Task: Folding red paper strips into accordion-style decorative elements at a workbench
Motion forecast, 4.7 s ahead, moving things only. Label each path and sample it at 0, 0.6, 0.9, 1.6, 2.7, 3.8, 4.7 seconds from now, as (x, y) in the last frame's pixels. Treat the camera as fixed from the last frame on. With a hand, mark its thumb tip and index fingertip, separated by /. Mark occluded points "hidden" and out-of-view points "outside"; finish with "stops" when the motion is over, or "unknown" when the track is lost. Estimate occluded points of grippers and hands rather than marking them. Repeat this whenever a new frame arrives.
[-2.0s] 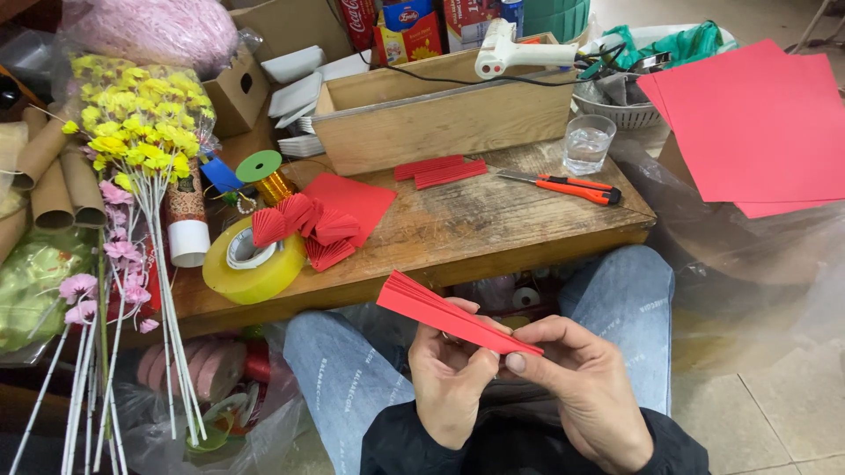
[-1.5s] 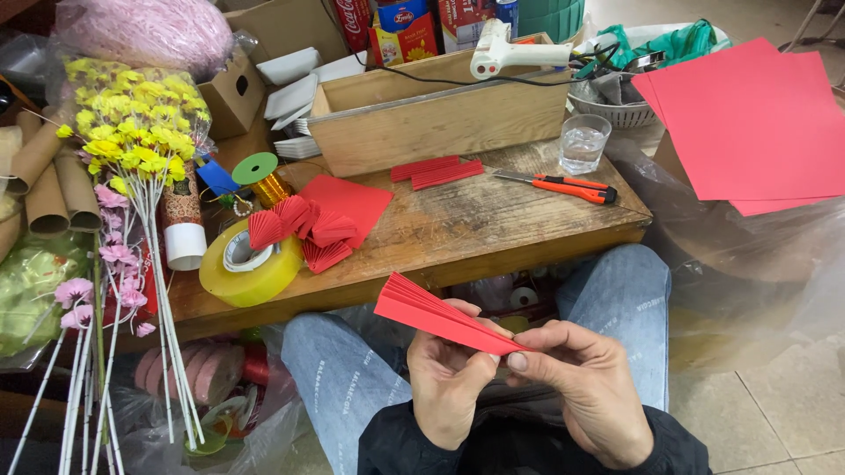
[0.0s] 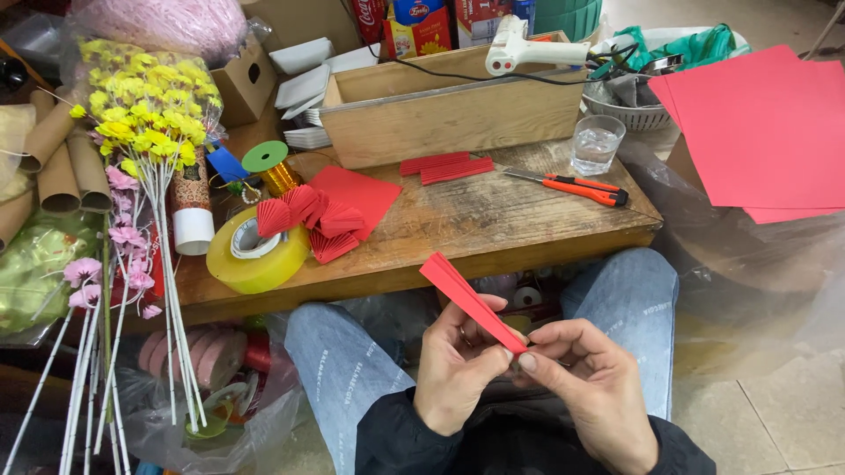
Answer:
accordion-folded red paper strip: (475, 306) (471, 303) (473, 301) (477, 312) (489, 328) (515, 314) (505, 317)
left hand: (510, 352)/(504, 308) (522, 347)/(504, 305) (525, 350)/(507, 303) (489, 315)/(485, 295) (504, 340)/(504, 312) (519, 344)/(511, 326) (516, 345)/(525, 338)
right hand: (525, 363)/(532, 342) (522, 362)/(533, 343) (526, 362)/(537, 342) (524, 370)/(531, 346) (510, 359)/(495, 355) (527, 335)/(516, 300) (513, 331)/(508, 293)

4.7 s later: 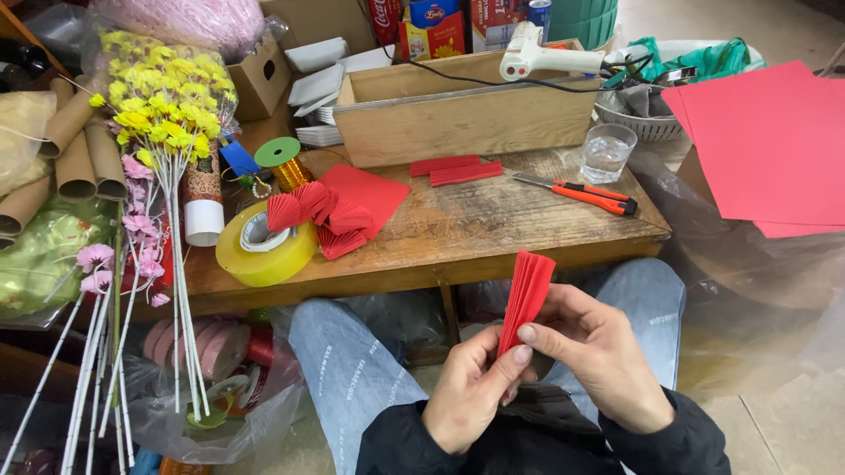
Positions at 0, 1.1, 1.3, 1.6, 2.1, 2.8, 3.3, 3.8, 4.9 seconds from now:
accordion-folded red paper strip: (516, 321) (519, 322) (517, 321) (513, 316) (524, 324) (517, 328) (520, 330) (516, 328) (537, 302)
left hand: (527, 350)/(534, 343) (522, 337)/(534, 368) (518, 334)/(531, 371) (512, 326)/(532, 362) (523, 339)/(537, 370) (527, 336)/(530, 359) (531, 337)/(538, 353) (529, 334)/(529, 356) (521, 339)/(530, 355)
right hand: (524, 335)/(520, 298) (531, 295)/(523, 292) (535, 283)/(524, 289) (511, 320)/(509, 279) (544, 282)/(529, 279) (529, 304)/(526, 275) (524, 319)/(527, 270) (524, 306)/(518, 276) (569, 246)/(569, 236)

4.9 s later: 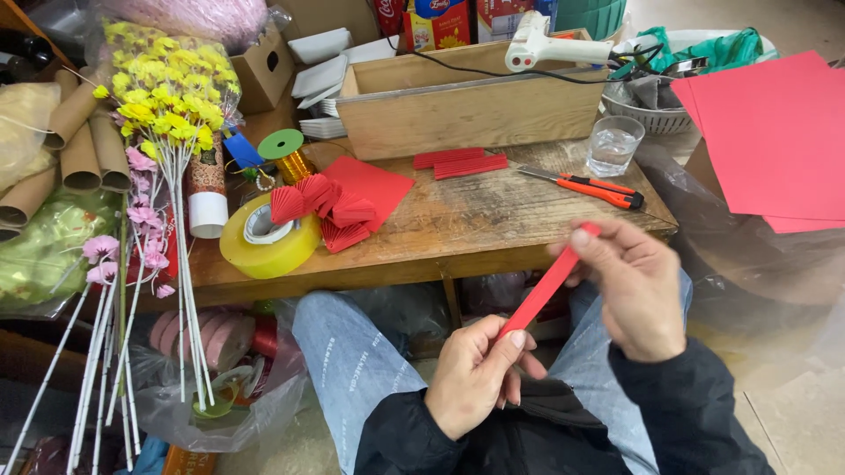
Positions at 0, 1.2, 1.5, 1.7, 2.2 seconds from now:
left hand: (523, 332)/(531, 348) (528, 321)/(535, 330) (530, 330)/(537, 343) (532, 330)/(538, 338) (538, 335)/(539, 351)
right hand: (572, 239)/(572, 229) (533, 297)/(522, 291) (607, 234)/(595, 235) (570, 277)/(551, 266) (557, 281)/(553, 282)

